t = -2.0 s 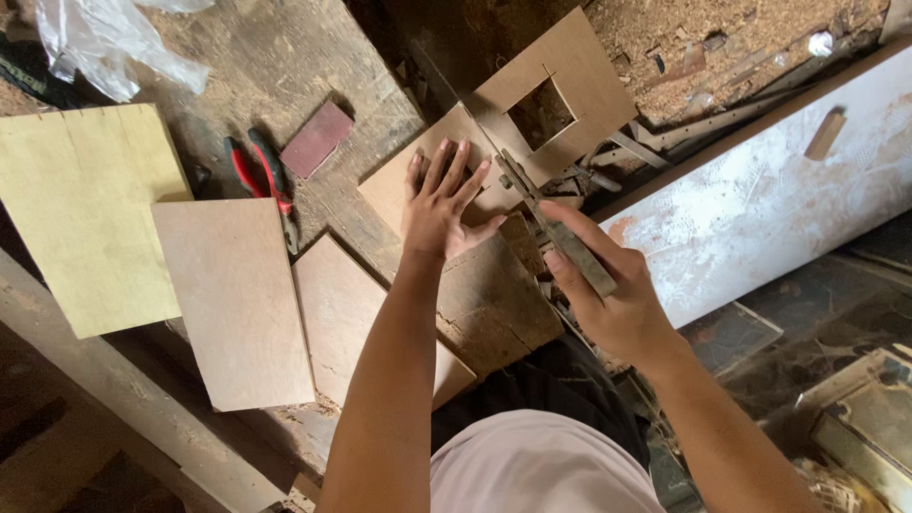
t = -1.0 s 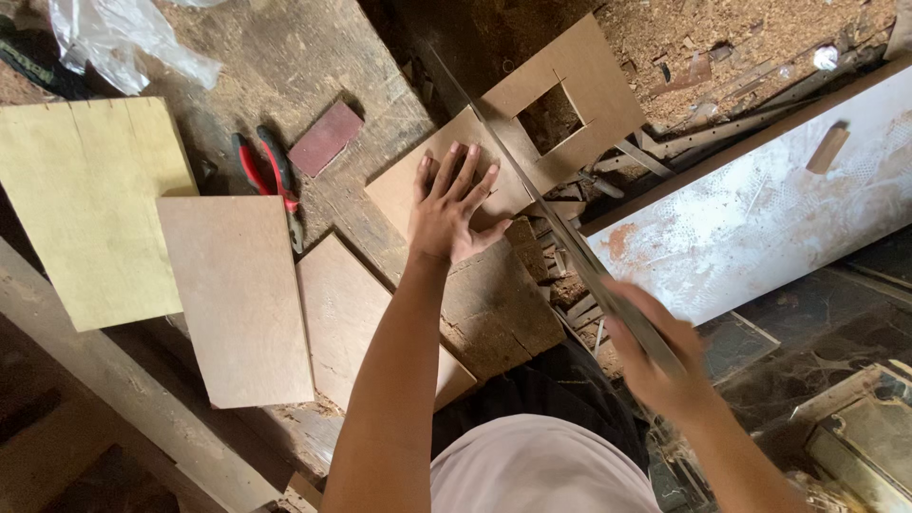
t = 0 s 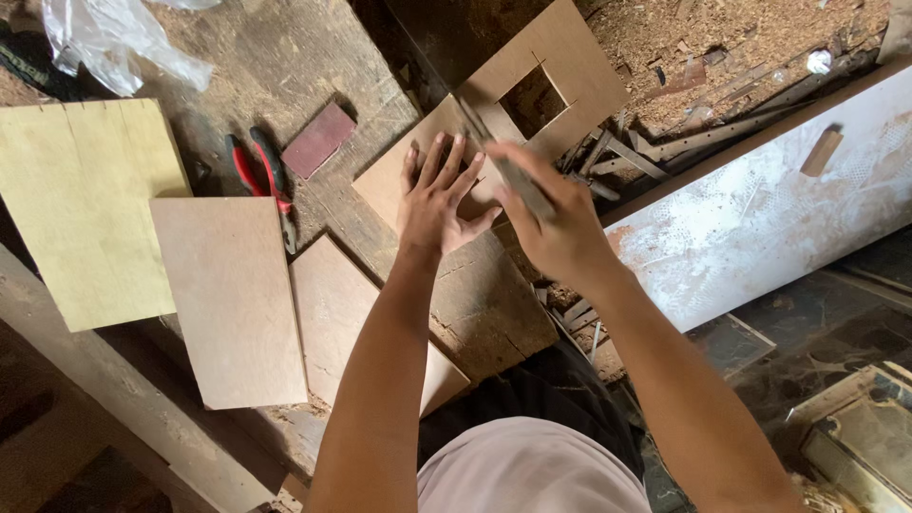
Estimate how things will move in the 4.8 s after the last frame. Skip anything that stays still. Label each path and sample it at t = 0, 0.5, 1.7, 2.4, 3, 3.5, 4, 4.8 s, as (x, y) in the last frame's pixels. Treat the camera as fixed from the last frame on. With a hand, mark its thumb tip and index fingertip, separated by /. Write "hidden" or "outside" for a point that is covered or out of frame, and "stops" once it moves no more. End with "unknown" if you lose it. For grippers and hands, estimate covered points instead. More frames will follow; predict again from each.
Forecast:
hand saw with wooden handle: (470, 117) (543, 206) (521, 180) (479, 126) (465, 102) (483, 121) (502, 153) (503, 163)
plywood panel with two square cutouts: (487, 140) (489, 140) (488, 138) (489, 138) (492, 133) (488, 149) (496, 170) (501, 162)
left hand: (496, 218)/(481, 158) (498, 213)/(481, 157) (500, 212)/(478, 151) (497, 213)/(480, 153) (492, 217)/(478, 158) (505, 202)/(456, 129) (503, 215)/(458, 153) (470, 217)/(459, 204)
right hand: (501, 191)/(492, 155) (599, 304)/(595, 266) (562, 261)/(553, 217) (515, 198)/(504, 157) (489, 170)/(482, 135) (513, 184)/(509, 153) (534, 217)/(529, 179) (526, 226)/(525, 179)

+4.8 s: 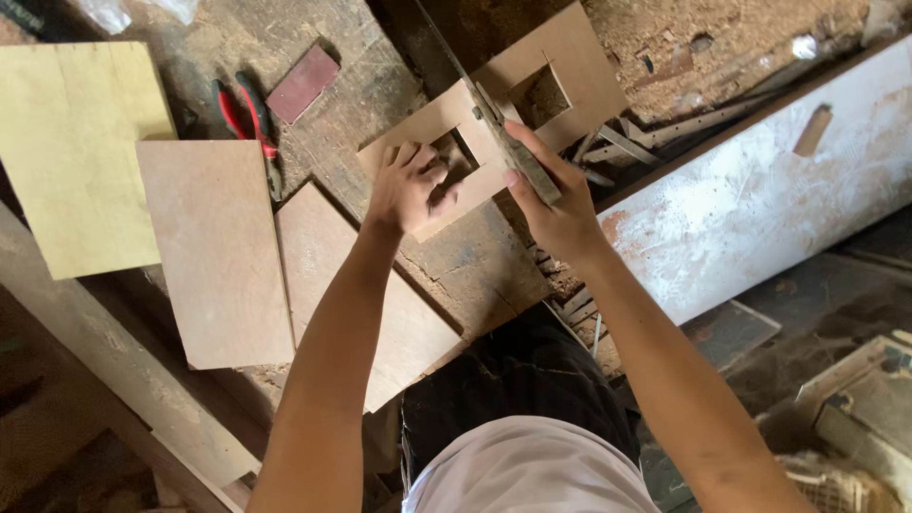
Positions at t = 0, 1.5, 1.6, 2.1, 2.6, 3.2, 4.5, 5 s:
hand saw with wooden handle: (484, 108) (463, 56) (465, 48) (504, 128) (529, 158) (533, 153) (552, 178) (475, 85)
plywood panel with two square cutouts: (489, 134) (480, 120) (482, 115) (481, 120) (487, 114) stops
left hand: (457, 189)/(447, 175) (437, 129)/(433, 97) (434, 130)/(435, 100) (435, 131)/(430, 101) (434, 133)/(434, 102) (436, 134)/(433, 102) (431, 127)/(428, 102) (431, 127)/(434, 104)
right hand: (507, 175)/(507, 127) (500, 139)/(495, 85) (499, 135)/(490, 81) (548, 212)/(549, 160) (576, 260)/(576, 202) (587, 258)/(584, 211) (607, 287)/(605, 229) (510, 169)/(506, 122)

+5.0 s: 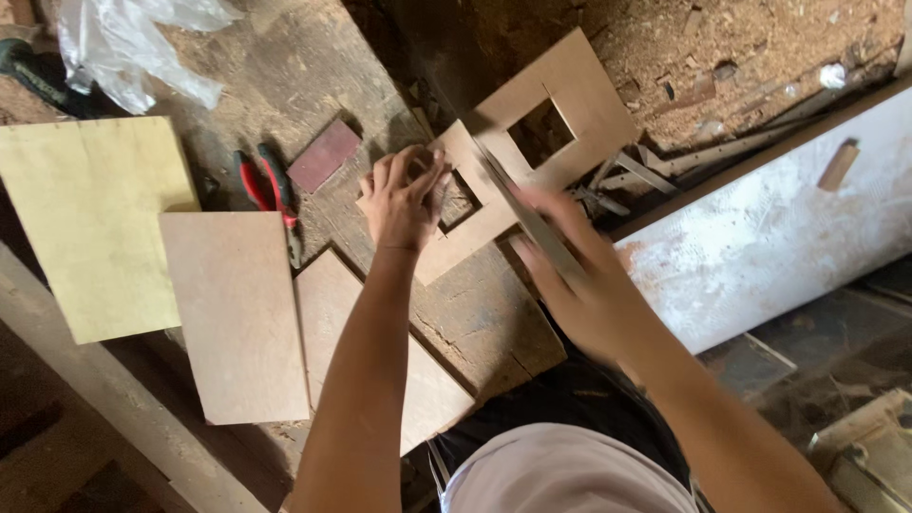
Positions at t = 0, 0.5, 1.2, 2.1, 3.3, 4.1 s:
hand saw with wooden handle: (493, 168) (498, 158) (534, 237) (487, 152) (551, 246) (511, 188)
right hand: (529, 250)/(524, 203) (532, 215)/(525, 195) (583, 353)/(580, 291) (515, 203)/(513, 181) (599, 332)/(596, 282) (533, 253)/(534, 218)

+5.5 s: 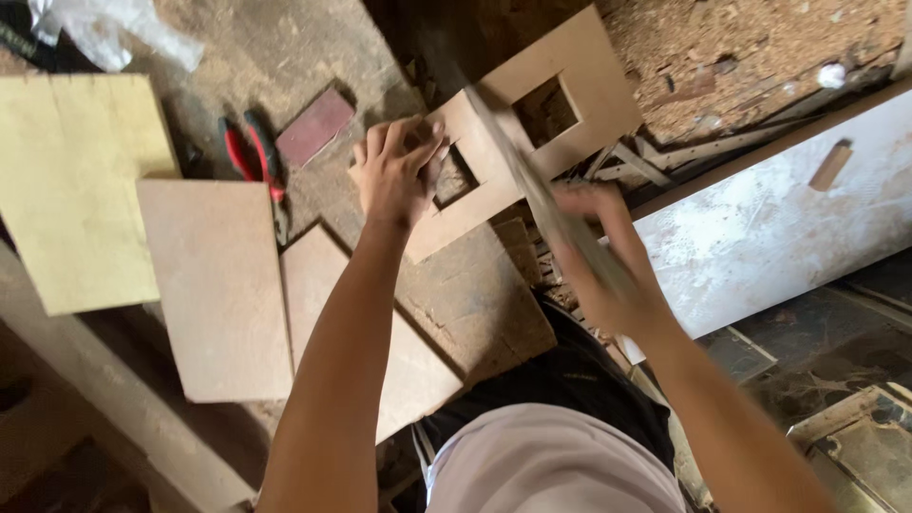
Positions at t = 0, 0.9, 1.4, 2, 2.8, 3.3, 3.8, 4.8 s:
hand saw with wooden handle: (524, 174) (489, 135) (492, 149) (547, 187) (528, 198) (519, 224) (530, 211) (548, 229)
plywood panel with two square cutouts: (494, 140) (487, 143) (489, 138) (496, 130) (487, 148) (495, 169) (497, 173) (504, 168)
left hand: (438, 154)/(440, 139) (438, 153)/(441, 135) (441, 155)/(439, 142) (438, 151)/(439, 135) (439, 153)/(440, 130) (497, 241)/(441, 145) (506, 255)/(485, 168) (503, 251)/(488, 178)
right hand: (561, 239)/(557, 210) (521, 194)/(521, 166) (516, 225)/(517, 189) (596, 269)/(596, 236) (568, 289)/(570, 235) (545, 309)/(552, 255) (569, 297)/(569, 244) (595, 317)/(585, 278)

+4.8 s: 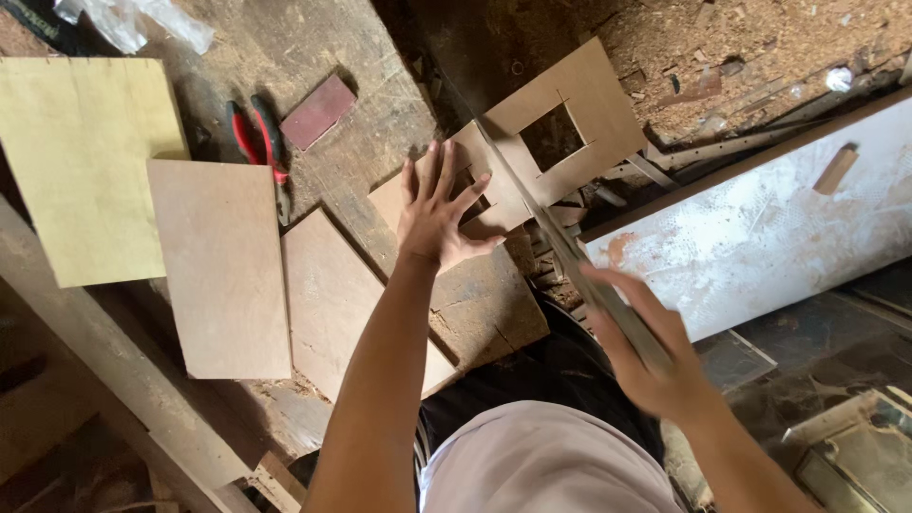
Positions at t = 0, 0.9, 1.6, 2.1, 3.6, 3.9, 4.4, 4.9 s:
hand saw with wooden handle: (550, 228) (533, 208) (549, 218) (536, 225) (564, 260) (506, 151) (562, 244) (489, 137)
right hand: (594, 316)/(585, 277) (569, 291)/(563, 255) (579, 292)/(572, 257) (558, 313)/(555, 271) (601, 363)/(605, 319) (532, 209)/(525, 186) (592, 335)/(592, 297) (502, 198)/(501, 166)

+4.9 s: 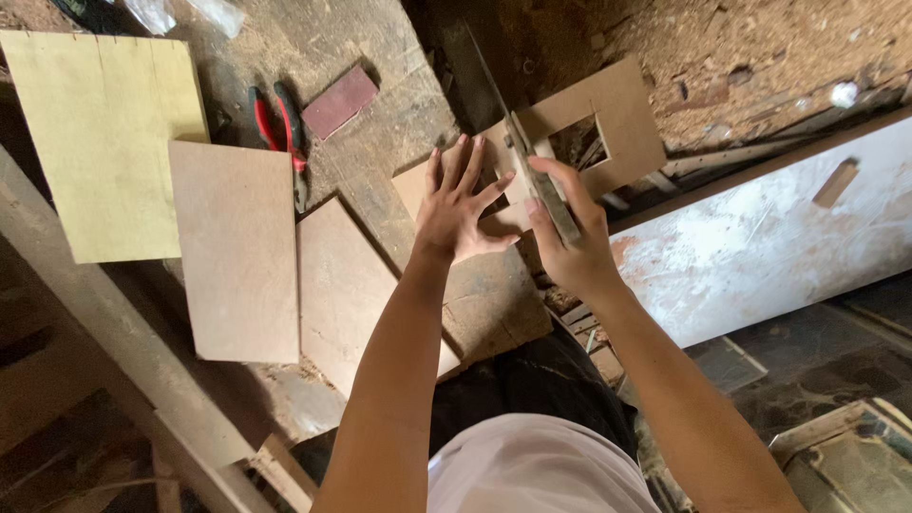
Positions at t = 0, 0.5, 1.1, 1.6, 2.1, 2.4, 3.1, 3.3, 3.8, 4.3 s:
hand saw with wooden handle: (519, 140) (518, 146) (508, 142) (500, 144) (507, 143) (501, 147) (490, 148) (492, 146) (502, 126) (497, 146)
plywood panel with two square cutouts: (524, 168) (525, 168) (525, 162) (513, 168) (512, 167) (510, 166) (507, 162) (506, 161) (507, 151) (508, 143)
left hand: (515, 251)/(513, 176) (518, 248)/(505, 159) (522, 238)/(502, 155) (512, 246)/(493, 159) (509, 248)/(488, 159) (511, 243)/(488, 156) (514, 241)/(487, 156) (515, 243)/(486, 157) (507, 234)/(487, 141) (507, 228)/(484, 137)
right hand: (527, 200)/(528, 169) (523, 201)/(525, 170) (521, 205)/(523, 168) (524, 199)/(524, 163) (537, 197)/(534, 153) (532, 203)/(528, 160) (519, 204)/(514, 156) (522, 201)/(515, 151) (532, 174)/(526, 126) (532, 197)/(523, 146)

